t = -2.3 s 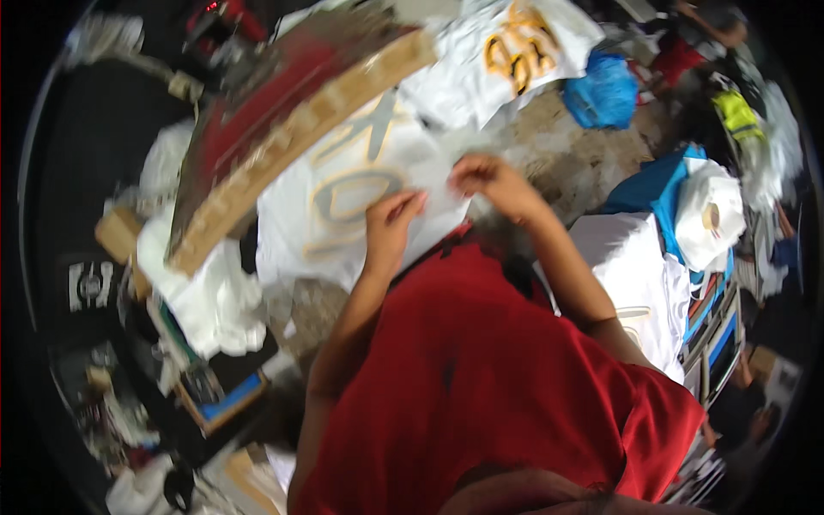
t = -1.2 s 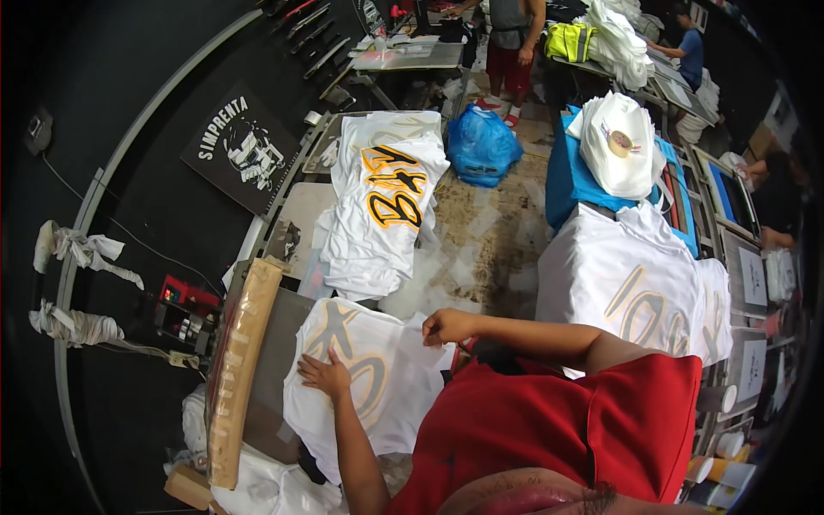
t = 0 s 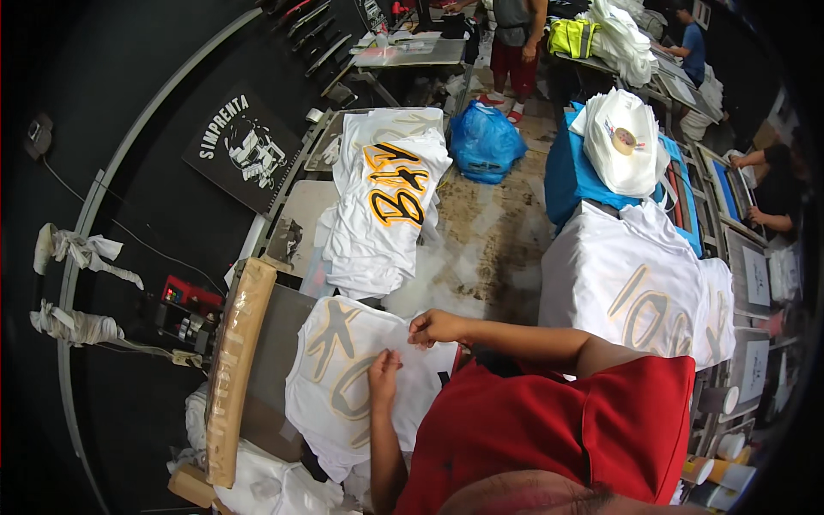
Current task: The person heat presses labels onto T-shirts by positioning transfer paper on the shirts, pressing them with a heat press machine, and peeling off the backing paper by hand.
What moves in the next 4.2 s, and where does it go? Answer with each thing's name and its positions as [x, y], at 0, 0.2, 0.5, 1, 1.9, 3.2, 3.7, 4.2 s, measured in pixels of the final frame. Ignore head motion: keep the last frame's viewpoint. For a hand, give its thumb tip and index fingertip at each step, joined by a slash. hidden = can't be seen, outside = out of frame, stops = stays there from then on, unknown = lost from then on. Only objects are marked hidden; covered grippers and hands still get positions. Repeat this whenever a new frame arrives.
left hand: [396, 350]/[398, 347] [412, 359]/[415, 358] [408, 361]/[410, 358] [407, 356]/[407, 353] [403, 352]/[402, 349] [402, 351]/[402, 347] [397, 352]/[397, 348] [393, 353]/[395, 349]

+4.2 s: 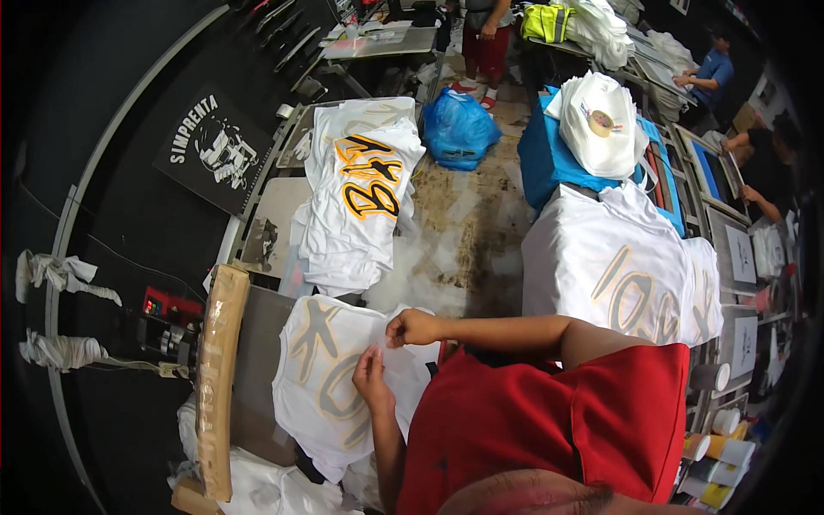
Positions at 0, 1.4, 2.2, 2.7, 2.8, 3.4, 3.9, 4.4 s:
small translucent transfer label sheet: [388, 349] [393, 352] [389, 352] [386, 333] [399, 323] [401, 318] [411, 317] [404, 344]
left hand: [375, 350]/[376, 346] [384, 355]/[380, 352] [381, 354]/[378, 354] [375, 352]/[359, 344] [404, 364]/[373, 344] [587, 398]/[607, 374] [394, 355]/[389, 346] [385, 344]/[388, 344]
right hand: [390, 343]/[390, 341] [395, 346]/[390, 342] [390, 345]/[385, 341] [387, 321]/[389, 321] [391, 312]/[393, 313] [403, 305]/[401, 303] [415, 303]/[411, 302] [405, 330]/[401, 329]

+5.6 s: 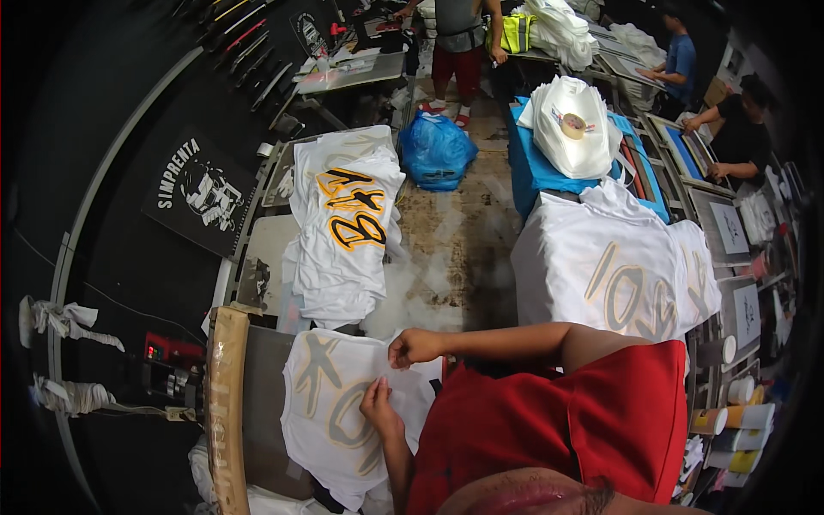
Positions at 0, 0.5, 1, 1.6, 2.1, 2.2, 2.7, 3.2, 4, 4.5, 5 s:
small translucent transfer label sheet: [397, 375] [398, 372] [398, 374] [399, 365] [404, 366] [408, 367] [411, 373] [379, 389] [305, 394] stops
left hand: [382, 378]/[381, 373] [386, 373]/[386, 368] [385, 376]/[385, 372] [339, 386]/[322, 384] [316, 382]/[290, 390] [317, 382]/[291, 391] [340, 386]/[308, 394] [324, 419]/[304, 416] [319, 415]/[302, 412] stops

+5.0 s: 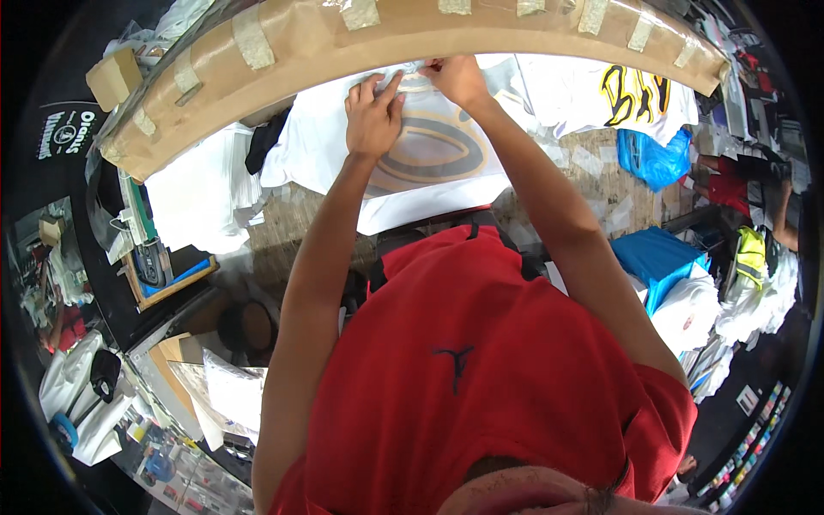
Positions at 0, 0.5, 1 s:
right hand: [422, 67]/[428, 62] [431, 90]/[425, 69] [433, 90]/[428, 67]

